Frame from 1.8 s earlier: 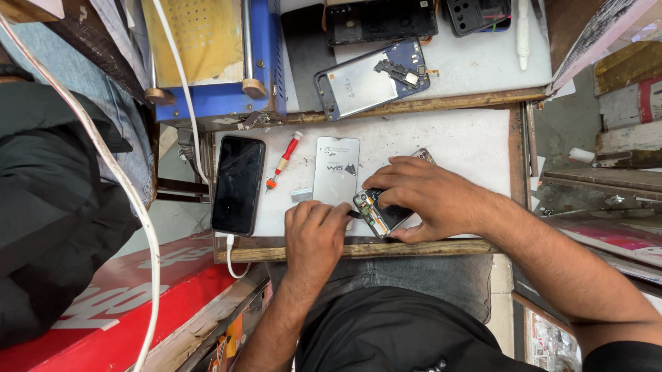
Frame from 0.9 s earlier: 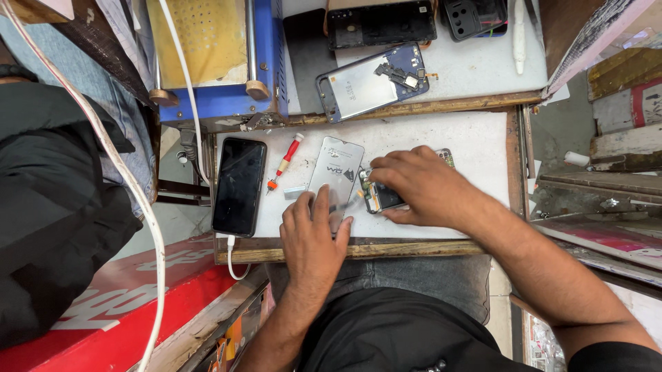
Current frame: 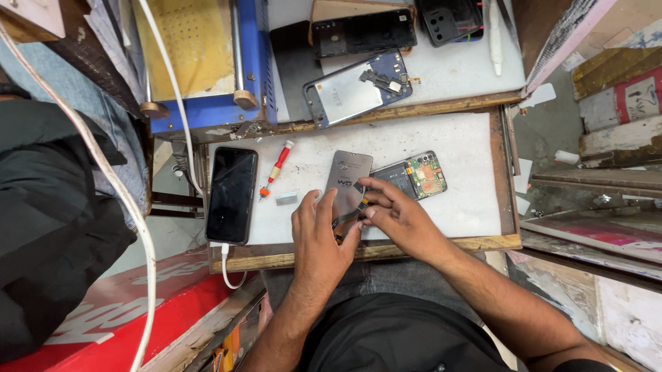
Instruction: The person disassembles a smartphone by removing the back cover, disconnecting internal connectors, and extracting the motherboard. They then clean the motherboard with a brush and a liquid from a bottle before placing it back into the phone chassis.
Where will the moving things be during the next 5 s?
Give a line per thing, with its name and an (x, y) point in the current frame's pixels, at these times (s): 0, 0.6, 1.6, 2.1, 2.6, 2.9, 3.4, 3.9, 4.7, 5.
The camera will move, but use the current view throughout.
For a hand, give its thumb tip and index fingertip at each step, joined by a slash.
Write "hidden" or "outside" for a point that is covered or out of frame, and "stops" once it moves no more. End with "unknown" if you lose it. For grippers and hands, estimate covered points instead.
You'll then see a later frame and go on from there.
silver-backed phone display panel: (345, 191) (354, 188) (471, 167) (462, 155) (471, 161) stops
open phone chassis with battery: (401, 180) (401, 180) (346, 182) (395, 204) (374, 197) (364, 191) (363, 192) (361, 195) (376, 180) (372, 181)
green phone motherboard: (426, 174) (426, 174) (368, 163) (415, 187) (395, 180) (384, 172) (382, 171) (383, 172) (375, 149) (371, 151)
left hand: (357, 229)/(330, 189) (363, 231)/(333, 193) (350, 211)/(328, 188) (390, 235)/(367, 214) (372, 227)/(349, 207) (360, 219)/(341, 197) (339, 193)/(339, 179) (340, 238)/(328, 201) (359, 221)/(354, 202) (352, 217)/(352, 200)
right hand: (369, 210)/(362, 181) (369, 208)/(360, 196) (489, 166)/(480, 158) (460, 166)/(456, 150) (417, 184)/(408, 169) (402, 193)/(394, 175) (401, 193)/(391, 172) (401, 192)/(390, 181) (399, 206)/(389, 177) (401, 215)/(389, 178)

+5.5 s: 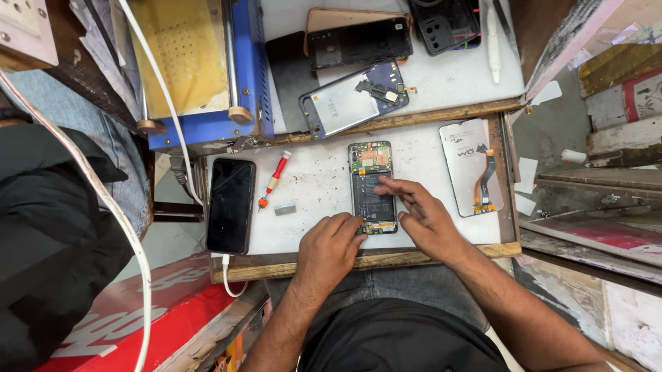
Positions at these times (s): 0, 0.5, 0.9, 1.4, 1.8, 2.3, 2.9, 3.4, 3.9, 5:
open phone chassis with battery: (372, 188) (373, 191) (376, 191) (380, 193) stops
green phone motherboard: (370, 157) (364, 164) (365, 163) (364, 171) (362, 174) (364, 171) (366, 170) (362, 174) (364, 173) (356, 189)
thin metal pry blade: hidden (360, 232) (331, 211) (334, 196) (335, 180) hidden hidden (334, 187) hidden hidden
left hand: (363, 236)/(359, 220) (361, 235)/(359, 222) (334, 215)/(329, 202) (338, 199)/(332, 187) (346, 182)/(339, 175) (365, 193)/(364, 187) (360, 188)/(358, 181) (337, 183)/(337, 172) (341, 186)/(341, 176) (288, 183)/(277, 172)
right hand: (407, 221)/(387, 184) (397, 207)/(387, 184) (376, 216)/(372, 202) (380, 228)/(373, 219) (384, 213)/(378, 191) (398, 188)/(389, 163) (396, 186)/(390, 166) (387, 181)/(382, 168) (389, 177)/(390, 170) (385, 220)/(363, 176)

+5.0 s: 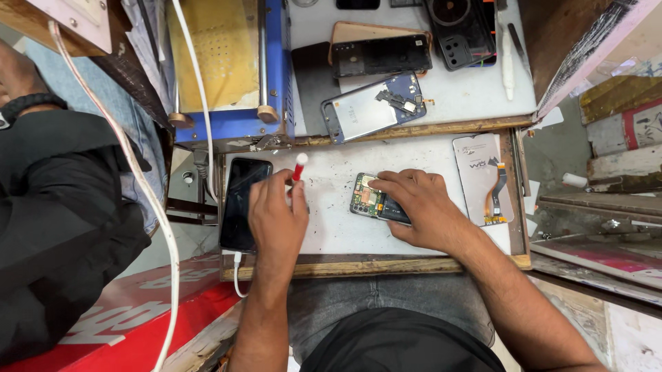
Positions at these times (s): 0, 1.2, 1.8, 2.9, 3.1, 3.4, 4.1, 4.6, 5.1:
red precision screwdriver: (297, 175) (338, 176) hidden (347, 165) (346, 167) (346, 165) (326, 172) (316, 167) (308, 165)
left hand: (300, 186)/(290, 175) (350, 177)/(333, 152) (362, 177)/(364, 153) (357, 173)/(349, 145) (356, 174)/(348, 149) (357, 173)/(351, 145) (338, 172)/(310, 146) (326, 165)/(316, 149) (317, 162)/(317, 158)
right hand: (394, 228)/(374, 183) (382, 217)/(374, 192) (384, 215)/(374, 191) (386, 209)/(375, 189) (387, 210)/(375, 191) (387, 210)/(375, 190) (387, 210)/(377, 192) (388, 210)/(377, 191) (386, 204)/(377, 183)

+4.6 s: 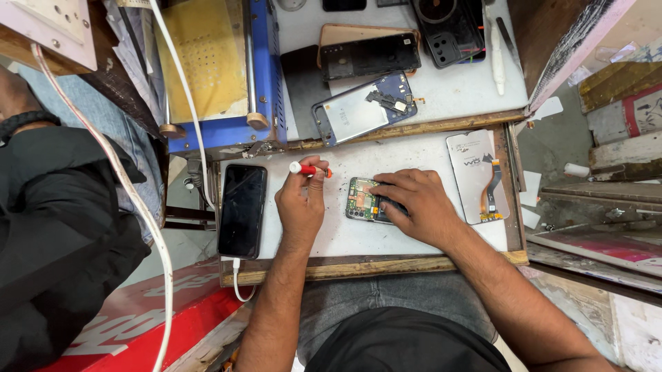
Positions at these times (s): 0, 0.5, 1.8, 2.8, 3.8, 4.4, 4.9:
red precision screwdriver: (311, 169) (297, 172) (276, 202) stops
thin metal pry blade: hidden hidden hidden (304, 184) (340, 205) (342, 210) (350, 214)
left hand: (322, 168)/(311, 152) (312, 165)/(312, 160) (262, 171)/(249, 161) (301, 187)/(298, 177) (342, 205)/(342, 201) (345, 207)/(350, 203) (350, 211)/(355, 209)

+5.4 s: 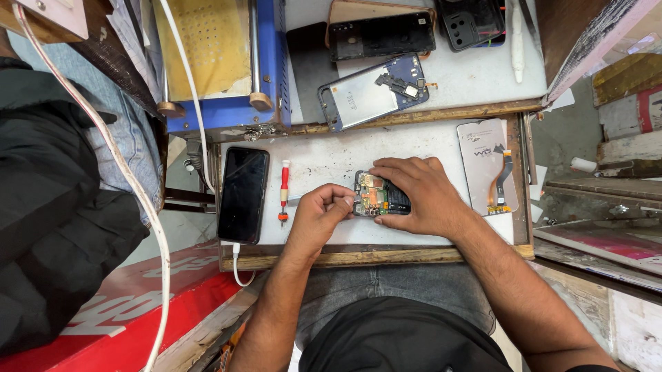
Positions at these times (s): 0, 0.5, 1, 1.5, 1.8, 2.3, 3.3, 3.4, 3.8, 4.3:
open phone chassis with battery: (397, 196) (395, 196) (398, 195) (398, 199) (399, 197) (403, 184) (422, 166) stops
green phone motherboard: (370, 195) (379, 192) (368, 188) (378, 184) (363, 174) (338, 183) (359, 176) stops
thin metal pry blade: (350, 202) (293, 185) (295, 187) (295, 187) (295, 187) hidden hidden hidden hidden hidden
left hand: (352, 198)/(357, 196) (300, 183)/(294, 174) (368, 190)/(364, 182) (373, 192)/(368, 187) (359, 185)/(353, 182) (337, 187)/(335, 183) (344, 176)/(341, 169) stops
right hand: (378, 225)/(373, 171) (379, 219)/(377, 170) (383, 200)/(380, 162) (394, 181)/(398, 176) (389, 189)/(392, 177) (397, 203)/(399, 161) (369, 174)/(362, 156) stops

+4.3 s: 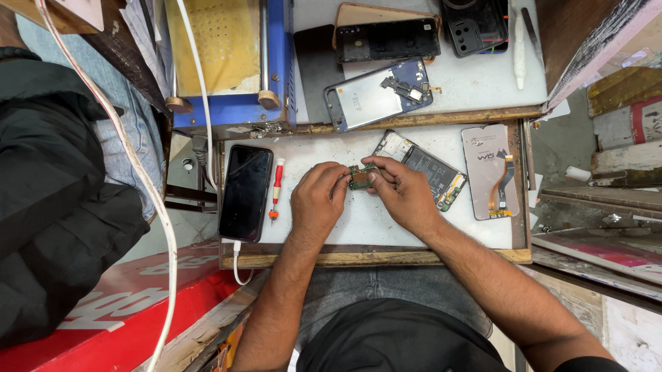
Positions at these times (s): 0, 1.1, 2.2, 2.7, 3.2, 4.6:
left hand: (347, 179)/(344, 170) (350, 178)/(348, 169) (352, 180)/(348, 174) (353, 180)/(352, 170) (360, 186)/(362, 178) (360, 191)/(362, 185)

